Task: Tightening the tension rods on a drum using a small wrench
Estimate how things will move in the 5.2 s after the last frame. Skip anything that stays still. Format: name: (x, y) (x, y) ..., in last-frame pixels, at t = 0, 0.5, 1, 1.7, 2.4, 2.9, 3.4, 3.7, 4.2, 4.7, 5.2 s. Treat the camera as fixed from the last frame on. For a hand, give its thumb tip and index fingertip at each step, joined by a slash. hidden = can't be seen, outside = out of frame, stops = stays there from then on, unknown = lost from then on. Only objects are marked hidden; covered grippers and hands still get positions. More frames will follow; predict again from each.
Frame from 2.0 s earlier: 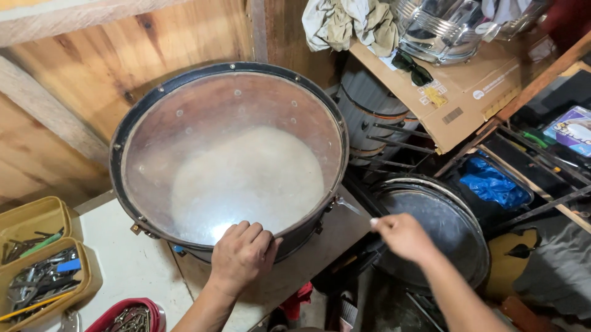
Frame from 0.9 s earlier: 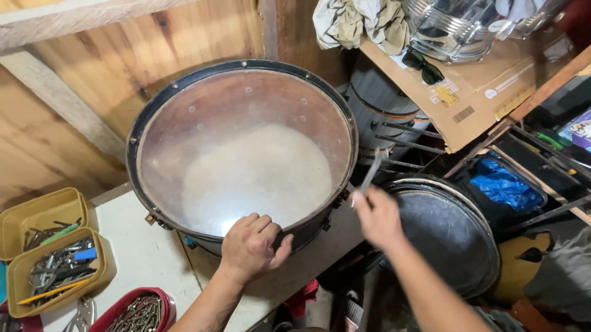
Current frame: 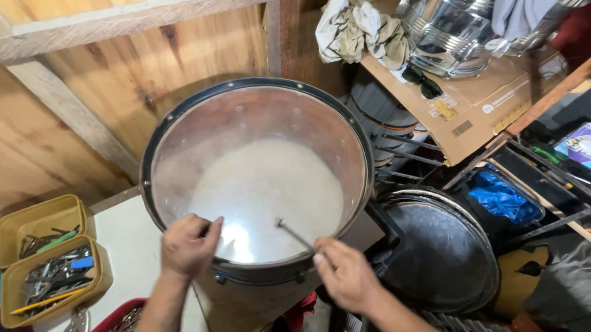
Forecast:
small silver wrench: (297, 238) (334, 274) (383, 237) (376, 223) (376, 218) (375, 231) (375, 225) (369, 238) (338, 235) (364, 238) (366, 234)
black drum with clear head: (258, 178) (261, 165) (263, 165) (263, 163) stops
left hand: (219, 219)/(207, 236) (180, 175)/(176, 180) (263, 220)/(256, 219) (293, 260)/(256, 245) (290, 252)/(252, 249) (290, 252)/(252, 250) (290, 253)/(253, 249) (290, 252)/(255, 248) stops
right hand: (317, 257)/(317, 257) (352, 290)/(344, 297) (399, 253)/(393, 266) (394, 224)/(393, 231) (391, 216)/(390, 220) (392, 241)/(390, 252) (394, 232)/(392, 241) (379, 255)/(377, 270) (326, 245)/(317, 254) (359, 262)/(352, 265) (378, 255)/(370, 255)

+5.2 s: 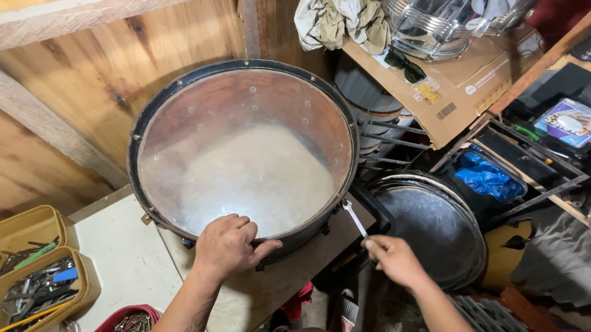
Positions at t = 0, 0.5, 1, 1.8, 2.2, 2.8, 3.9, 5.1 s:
small silver wrench: (356, 222) (365, 206) (368, 208) (333, 226) (347, 227) (361, 215) (328, 224) (361, 210)
right hand: (369, 242)/(362, 243) (385, 209)/(382, 208) (387, 215)/(385, 220) (318, 243)/(312, 248) (353, 248)/(346, 252) (376, 229)/(371, 229) (317, 239)/(310, 246) (377, 222)/(374, 219)

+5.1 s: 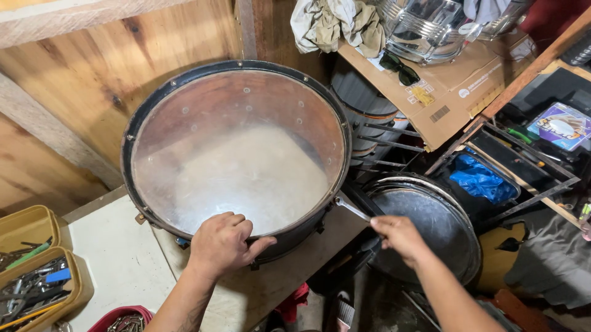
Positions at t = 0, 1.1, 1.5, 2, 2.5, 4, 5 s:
small silver wrench: (356, 211) (338, 226) (324, 224) (342, 222) (357, 209) (357, 212) (330, 195)
black drum with clear head: (236, 157) (236, 155) (237, 155) (235, 155) (236, 154) (235, 158) (250, 167)
left hand: (273, 238)/(238, 242) (274, 240)/(241, 242) (273, 239)/(238, 241) (272, 238)/(238, 241) (273, 238)/(238, 240) (268, 229)/(235, 236) (279, 229)/(268, 218)
right hand: (371, 223)/(369, 220) (333, 249)/(331, 256) (310, 242)/(303, 247) (340, 246)/(335, 248) (373, 219)/(370, 216) (344, 230)/(339, 234) (343, 209)/(339, 205)

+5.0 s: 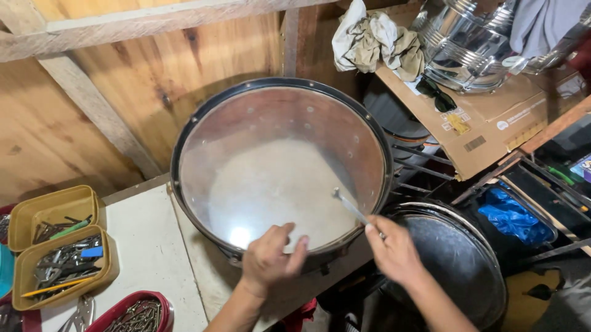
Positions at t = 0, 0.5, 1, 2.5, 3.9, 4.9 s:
small silver wrench: (355, 211) (372, 262) (398, 239) (379, 239) (381, 230) (391, 246)
left hand: (303, 237)/(293, 225) (231, 196)/(221, 188) (288, 226)/(279, 219) (291, 230)/(279, 225) (302, 252)/(272, 250) (302, 246)/(284, 240)
right hand: (367, 226)/(362, 222) (390, 284)/(380, 291) (413, 258)/(405, 265) (397, 255)/(392, 266) (402, 233)/(396, 239) (404, 267)/(396, 283)

